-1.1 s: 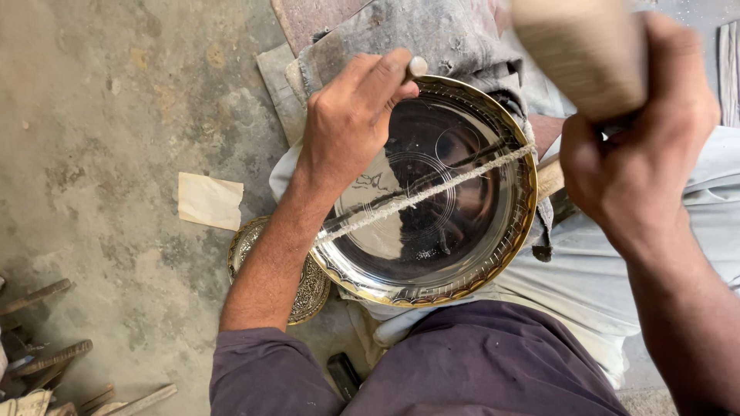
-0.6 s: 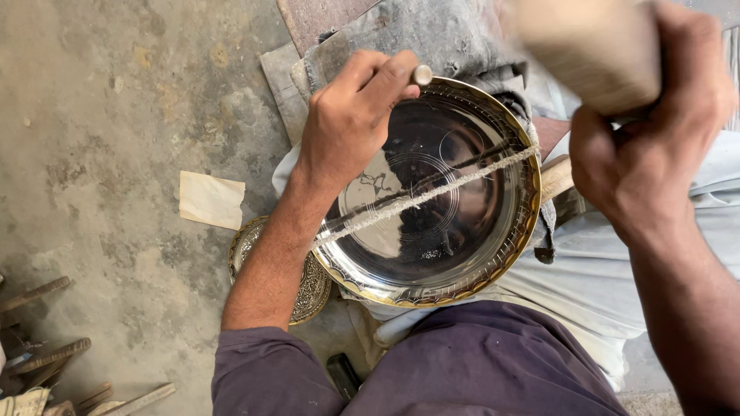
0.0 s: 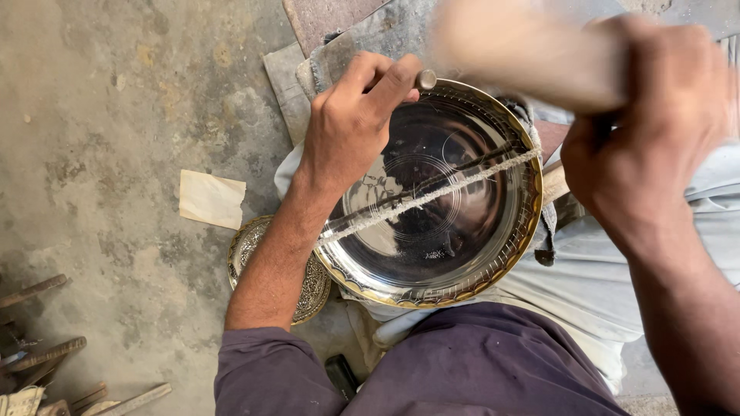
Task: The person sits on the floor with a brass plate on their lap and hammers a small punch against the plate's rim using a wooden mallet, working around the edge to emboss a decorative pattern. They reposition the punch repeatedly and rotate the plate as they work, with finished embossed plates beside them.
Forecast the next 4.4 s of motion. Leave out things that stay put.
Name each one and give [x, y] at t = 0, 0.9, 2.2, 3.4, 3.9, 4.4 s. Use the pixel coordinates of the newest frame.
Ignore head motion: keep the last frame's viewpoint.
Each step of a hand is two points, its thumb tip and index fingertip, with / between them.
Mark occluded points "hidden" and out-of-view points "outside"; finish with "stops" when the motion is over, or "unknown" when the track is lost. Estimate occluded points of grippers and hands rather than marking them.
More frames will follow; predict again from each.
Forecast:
wooden mallet: [555, 64] [515, 72] [513, 65] [541, 53] stops
small metal punch: [421, 82] hidden hidden [370, 90] [368, 89] [367, 80]
left hand: [407, 90]/[415, 72] [403, 91]/[398, 65] [385, 98]/[385, 71] [375, 101]/[364, 73] [368, 102]/[365, 77] [374, 95]/[363, 72]
right hand: [612, 115]/[617, 51] [616, 104]/[585, 53] [595, 95]/[580, 30] [579, 88]/[569, 15] [565, 92]/[541, 41] [596, 98]/[565, 56]

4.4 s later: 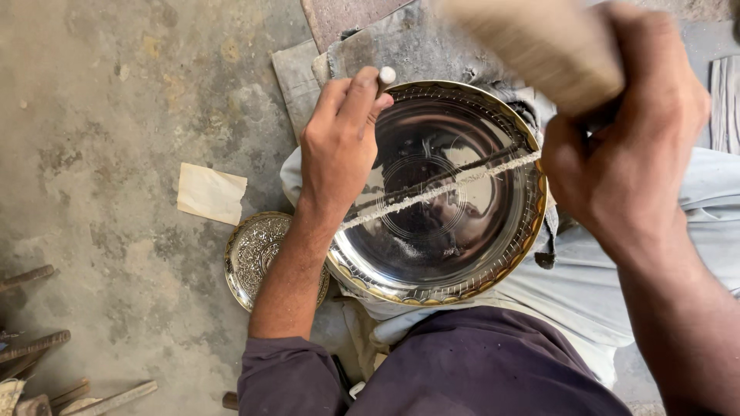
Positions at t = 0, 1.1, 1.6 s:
wooden mallet: [557, 60] [532, 282] [537, 278]
small metal punch: [383, 81] [302, 229] [278, 242]
large shiny brass-rimmed plate: [431, 193] [428, 178] [426, 191]
left hand: [388, 96]/[379, 72] [322, 233]/[313, 218] [302, 235]/[288, 222]
right hand: [605, 106]/[579, 65] [513, 221]/[507, 236] [572, 229]/[552, 237]

